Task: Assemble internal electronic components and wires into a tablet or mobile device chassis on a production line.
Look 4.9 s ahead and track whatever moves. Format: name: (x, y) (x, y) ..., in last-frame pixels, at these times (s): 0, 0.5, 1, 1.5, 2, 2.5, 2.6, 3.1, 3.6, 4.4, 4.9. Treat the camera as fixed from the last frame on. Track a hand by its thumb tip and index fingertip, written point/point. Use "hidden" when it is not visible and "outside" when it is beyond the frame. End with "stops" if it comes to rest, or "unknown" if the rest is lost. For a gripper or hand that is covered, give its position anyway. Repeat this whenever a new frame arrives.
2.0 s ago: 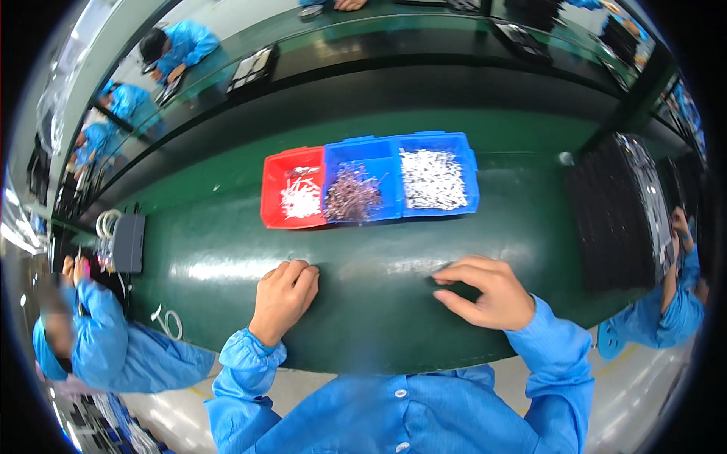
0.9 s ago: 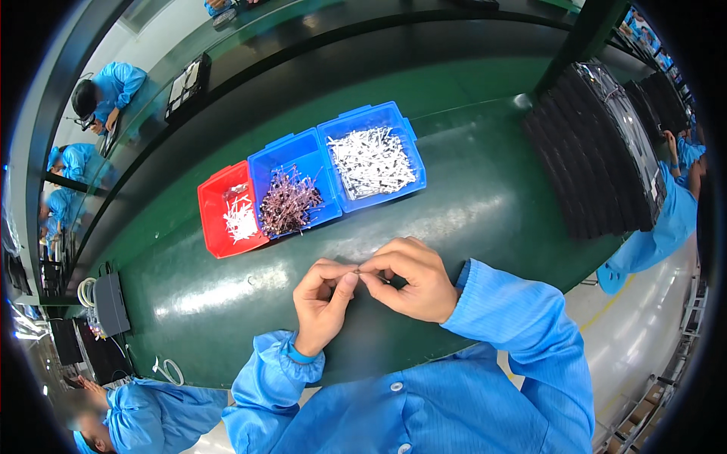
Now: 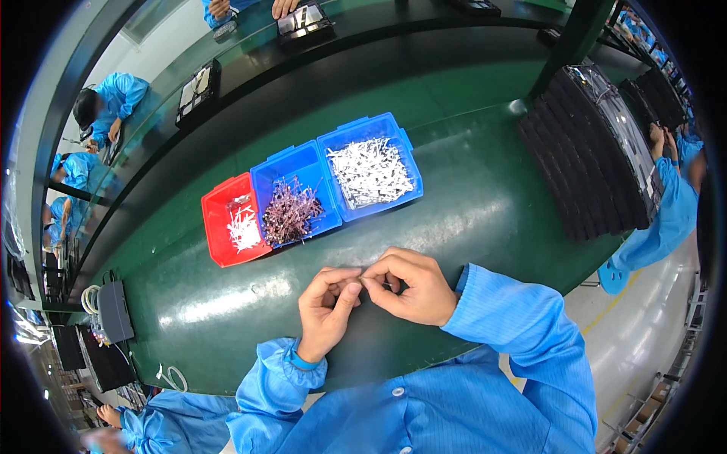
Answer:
thin wire with small black component: (360, 276) (363, 278) (361, 282) (363, 279) (361, 279) (362, 279) (362, 279) (360, 283) (365, 278) (375, 269) (384, 268)
left hand: (357, 285)/(356, 273) (357, 285)/(356, 277) (355, 285)/(355, 281) (357, 285)/(357, 278) (356, 285)/(355, 278) (357, 285)/(357, 280) (356, 285)/(357, 279) (355, 285)/(352, 282) (357, 282)/(360, 268) (356, 277)/(356, 270) (367, 269)/(367, 266)
right hand: (370, 284)/(371, 279) (370, 286)/(372, 281) (370, 290)/(371, 287) (371, 285)/(373, 281) (371, 287)/(372, 284) (372, 287)/(372, 283) (372, 288)/(372, 284) (370, 289)/(371, 285) (373, 283)/(376, 280) (392, 269)/(396, 265) (479, 128)/(479, 137)

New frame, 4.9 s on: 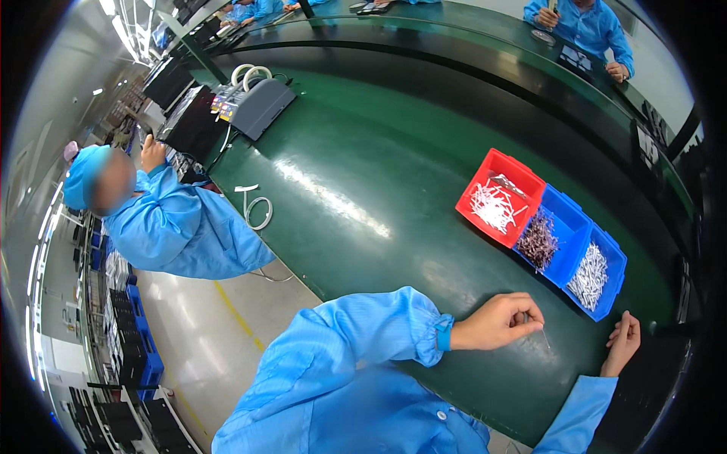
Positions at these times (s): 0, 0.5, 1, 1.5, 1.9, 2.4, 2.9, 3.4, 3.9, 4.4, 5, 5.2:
thin wire with small black component: (545, 337) (544, 333) (544, 333) (545, 338) (528, 330) (527, 335) (524, 325) (523, 355) (542, 396) (507, 382) (505, 360) (505, 357)
black and silver tablet chassis: hidden hidden hidden hidden (678, 280) (677, 280) (669, 270) (600, 364) (567, 390) (529, 380) (517, 374) (517, 374)
left hand: (537, 327)/(537, 324) (536, 327)/(536, 323) (537, 326)/(537, 323) (538, 331)/(538, 327) (519, 325)/(520, 321) (516, 324)/(517, 319) (518, 321)/(519, 317) (518, 343)/(523, 338) (533, 389)/(538, 384) (500, 378)/(504, 373) (495, 354)/(499, 349) (494, 349)/(500, 345)
right hand: (630, 314)/(624, 319) (629, 302)/(626, 306) (626, 303)/(625, 306) (627, 309)/(627, 309) (626, 304)/(630, 303) (658, 285)/(660, 315) (660, 278)/(651, 283) (560, 395)/(541, 384) (502, 453)/(500, 439) (546, 391)/(559, 384) (509, 374)/(513, 366) (509, 371)/(516, 365)

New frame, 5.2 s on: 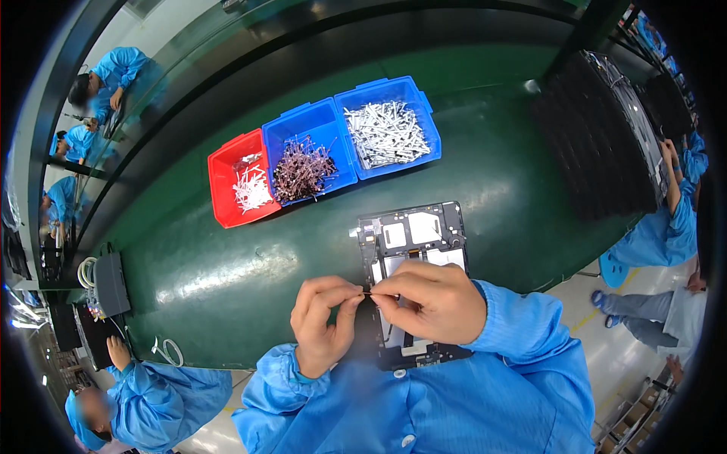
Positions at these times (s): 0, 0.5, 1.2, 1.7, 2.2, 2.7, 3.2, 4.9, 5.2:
thin wire with small black component: (368, 293) (368, 264) (367, 266) (366, 267) (364, 267) (364, 267) (364, 266) hidden hidden
left hand: (359, 293)/(353, 289) (354, 269)/(351, 260) (359, 267)/(356, 267) (359, 266)/(355, 268) (357, 267)/(353, 269) (358, 267)/(353, 270) (356, 270)/(351, 270) (365, 255)/(359, 255) (368, 254)/(362, 254)
right hand: (384, 301)/(381, 293) (383, 268)/(382, 262) (383, 270)/(384, 269) (382, 270)/(385, 269) (380, 270)/(386, 270) (378, 271)/(385, 269) (378, 272)/(385, 270) (391, 147)/(395, 145) (394, 147)/(397, 144)

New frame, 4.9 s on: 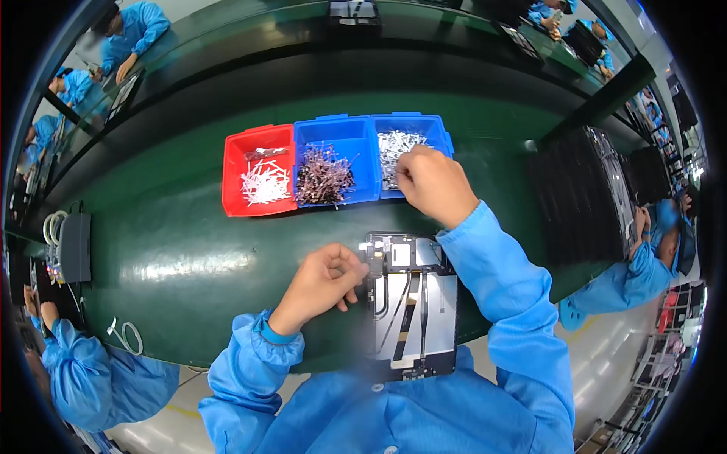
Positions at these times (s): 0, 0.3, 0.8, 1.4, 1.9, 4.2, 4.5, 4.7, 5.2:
small white flex strip: hidden hidden (369, 262) (367, 258) (383, 259) (473, 233) (471, 245) (453, 295) (435, 315)
white adhesive backing paper: hidden hidden hidden (365, 257) (317, 224) hidden hidden hidden hidden
left hand: (364, 270)/(357, 269) (367, 269)/(359, 269) (359, 253)/(361, 252) (357, 254)/(361, 257) (306, 225)/(309, 230) unknown
right hand: (403, 174)/(406, 173) (405, 175)/(408, 173) (381, 269)/(384, 259) (377, 262)/(380, 259) (392, 267)/(393, 257) (474, 234)/(476, 232) (471, 249)/(473, 246) (457, 290)/(459, 284) (436, 313)/(440, 310)

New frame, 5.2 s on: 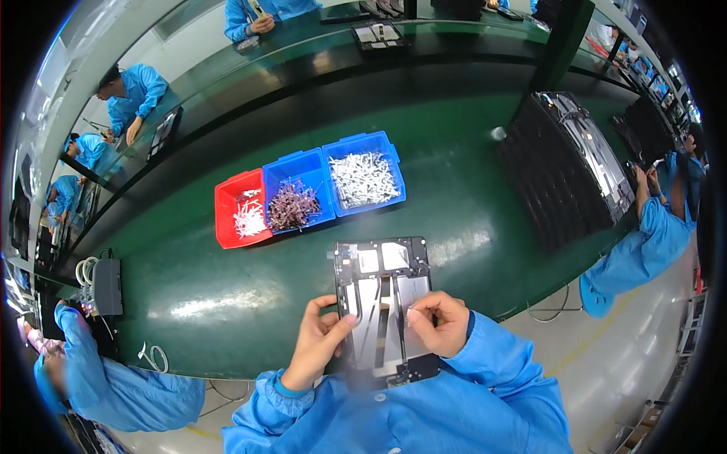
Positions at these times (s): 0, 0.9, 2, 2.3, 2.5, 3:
black and silver tablet chassis: (385, 309) (309, 288) (309, 289) (309, 291) stops
small white flex strip: (408, 317) (339, 337) (334, 337) (336, 339) stops
right hand: (410, 315)/(413, 312) (344, 337)/(344, 332) (338, 336)/(341, 333) (341, 337)/(343, 334) (343, 337)/(347, 335) (345, 329)/(345, 324)

